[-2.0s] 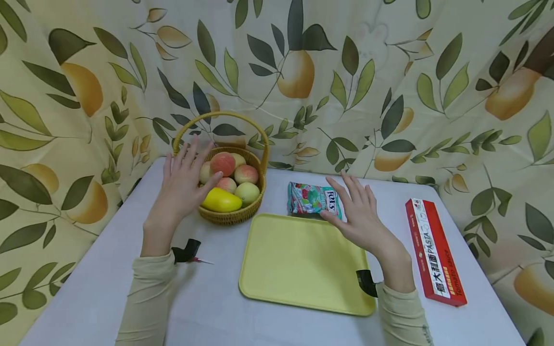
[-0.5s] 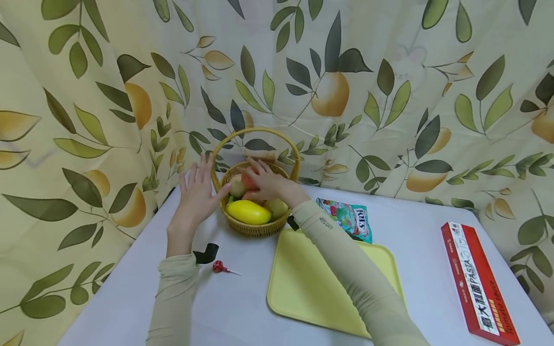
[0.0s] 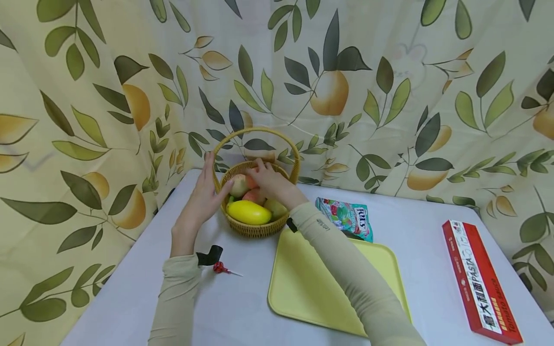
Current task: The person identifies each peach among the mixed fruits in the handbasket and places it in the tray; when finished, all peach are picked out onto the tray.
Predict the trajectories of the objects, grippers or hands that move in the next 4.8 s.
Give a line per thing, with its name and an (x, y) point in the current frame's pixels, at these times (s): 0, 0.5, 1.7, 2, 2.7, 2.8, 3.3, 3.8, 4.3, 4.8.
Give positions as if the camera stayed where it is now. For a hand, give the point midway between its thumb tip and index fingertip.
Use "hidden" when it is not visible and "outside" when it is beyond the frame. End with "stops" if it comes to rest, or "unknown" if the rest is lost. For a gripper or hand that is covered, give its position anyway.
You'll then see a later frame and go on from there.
pink-red peach: (252, 180) (261, 184) (325, 217) (326, 222) (307, 240) (307, 237) (305, 239) (300, 243) stops
right hand: (258, 182) (265, 187) (327, 217) (325, 224) (312, 240) (310, 239) (308, 240) (307, 242) (309, 236) (310, 223)

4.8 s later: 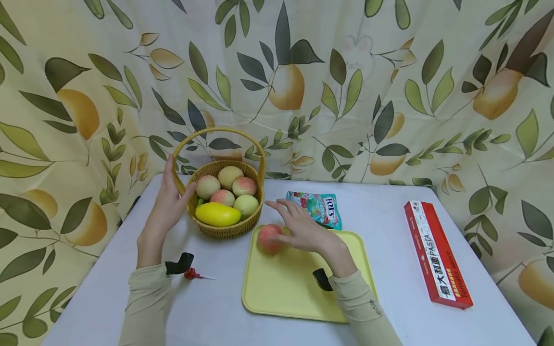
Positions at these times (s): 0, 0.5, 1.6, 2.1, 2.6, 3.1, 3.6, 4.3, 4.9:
cream and pink peach: (244, 187) (244, 187) (243, 190) (242, 190) (241, 190) (249, 193) (306, 205) (315, 203) (314, 202)
right hand: (277, 219) (246, 192) (243, 185) (244, 178) (237, 186) (251, 193) (308, 192) (314, 198) (314, 203)

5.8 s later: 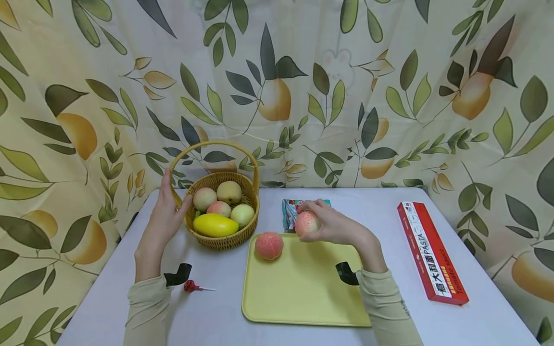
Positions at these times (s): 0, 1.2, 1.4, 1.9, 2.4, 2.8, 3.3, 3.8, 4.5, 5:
cream and pink peach: (307, 225) (304, 248) (304, 248) (305, 248) (306, 248) (306, 247) (302, 253) stops
right hand: (309, 226) (306, 251) (306, 255) (303, 249) (302, 242) (299, 237) (291, 230) (285, 223) (246, 205) (240, 196)

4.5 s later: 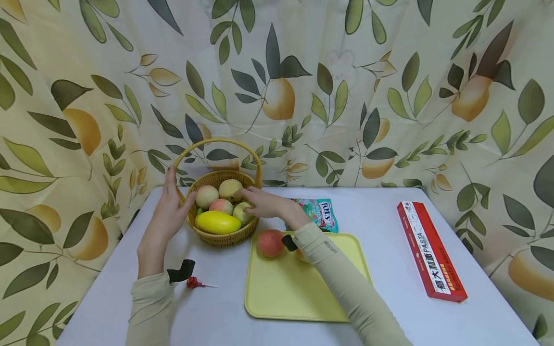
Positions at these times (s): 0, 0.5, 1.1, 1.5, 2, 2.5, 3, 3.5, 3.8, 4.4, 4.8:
yellow peach with pink tip: (230, 190) (230, 190) (230, 190) (233, 191) (235, 192) (233, 192) (232, 187) (278, 211) (336, 201) (365, 206) (358, 218)
right hand: (249, 203) (242, 194) (241, 197) (241, 191) (240, 191) (236, 192) (236, 194) (279, 215) (335, 204) (364, 203) (359, 218)

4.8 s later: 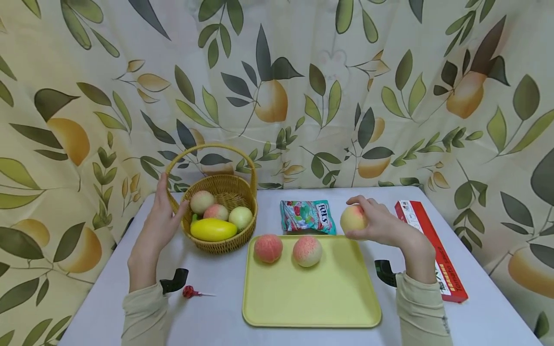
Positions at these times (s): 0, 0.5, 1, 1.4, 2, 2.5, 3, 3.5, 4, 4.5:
yellow peach with pink tip: (354, 221) (348, 242) (346, 243) (345, 244) stops
right hand: (355, 220) (350, 240) (347, 241) (347, 242) (346, 244) (345, 243) (342, 239) (332, 224) (324, 205) (318, 199)

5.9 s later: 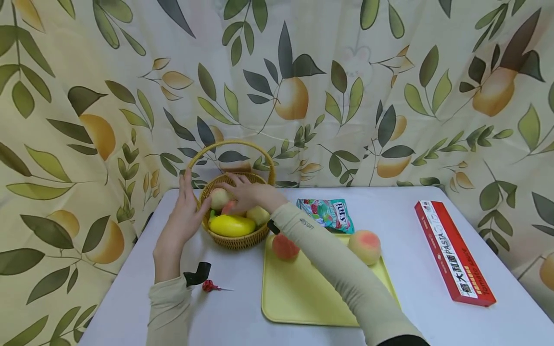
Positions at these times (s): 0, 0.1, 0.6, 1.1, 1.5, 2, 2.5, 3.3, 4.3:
pale cream peach: (219, 199) (219, 199) (214, 200) (214, 200) (217, 199) (232, 194) (266, 222) (319, 227) (284, 276)
right hand: (230, 197) (226, 198) (219, 201) (213, 197) (219, 196) (235, 197) (274, 225) (319, 221) (292, 280)

